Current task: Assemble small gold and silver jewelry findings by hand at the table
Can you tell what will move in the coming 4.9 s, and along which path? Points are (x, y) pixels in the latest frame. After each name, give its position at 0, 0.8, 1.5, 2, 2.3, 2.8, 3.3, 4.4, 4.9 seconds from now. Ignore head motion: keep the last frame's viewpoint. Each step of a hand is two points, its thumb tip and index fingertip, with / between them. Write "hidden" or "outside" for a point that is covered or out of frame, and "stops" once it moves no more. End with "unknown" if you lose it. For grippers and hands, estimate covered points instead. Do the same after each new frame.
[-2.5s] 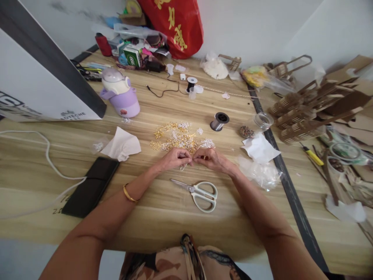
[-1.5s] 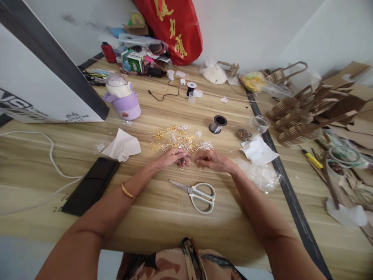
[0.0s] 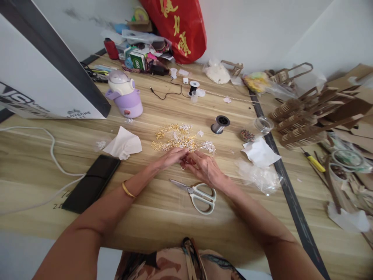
small silver beaded jewelry piece on thin wire: (184, 163) (185, 163) (190, 166) (182, 168) stops
left hand: (191, 151)/(190, 160) (193, 149)/(193, 162) (194, 166)/(192, 167) (180, 172)/(178, 174) (177, 174)/(176, 176) (186, 166)/(191, 156) (190, 170)/(191, 160) (188, 165)/(184, 164) (187, 165)/(185, 166)
right hand: (187, 165)/(188, 163) (190, 161)/(191, 164) (197, 152)/(198, 155) (189, 165)/(188, 166) (188, 165)/(187, 167) (188, 167)/(186, 168) (189, 167)/(188, 168) (192, 168)/(189, 166) (191, 164)/(189, 164)

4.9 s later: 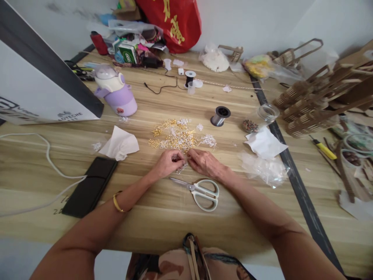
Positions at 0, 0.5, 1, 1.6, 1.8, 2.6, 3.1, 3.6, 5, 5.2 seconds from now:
left hand: (187, 162)/(184, 163) (187, 161)/(184, 161) (186, 157)/(183, 156) (185, 155)/(182, 155) (185, 155)/(182, 155) (189, 161)/(186, 161) (188, 162)/(187, 162) (188, 161)/(187, 162) (189, 159)/(184, 159) (188, 158)/(184, 159)

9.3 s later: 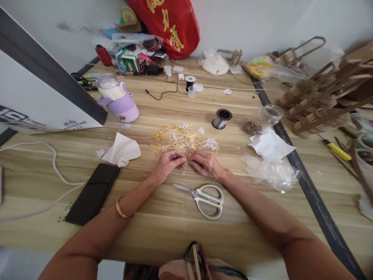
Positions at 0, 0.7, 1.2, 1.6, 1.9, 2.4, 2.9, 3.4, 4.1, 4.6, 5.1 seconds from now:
right hand: (191, 163)/(188, 163) (192, 162)/(189, 162) (193, 162)/(191, 164) (194, 159)/(193, 162) (193, 159)/(193, 160) (195, 155)/(193, 154) (195, 154)/(193, 153) (195, 155)/(193, 153) (193, 158)/(189, 158) stops

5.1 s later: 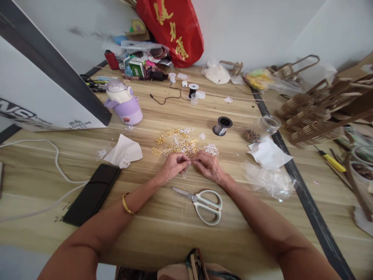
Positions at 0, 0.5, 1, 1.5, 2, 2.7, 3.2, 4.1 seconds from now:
right hand: (195, 162)/(191, 164) (195, 162)/(192, 161) (194, 164)/(191, 161) (193, 165)/(191, 162) (196, 163)/(195, 157) (194, 163)/(191, 164) stops

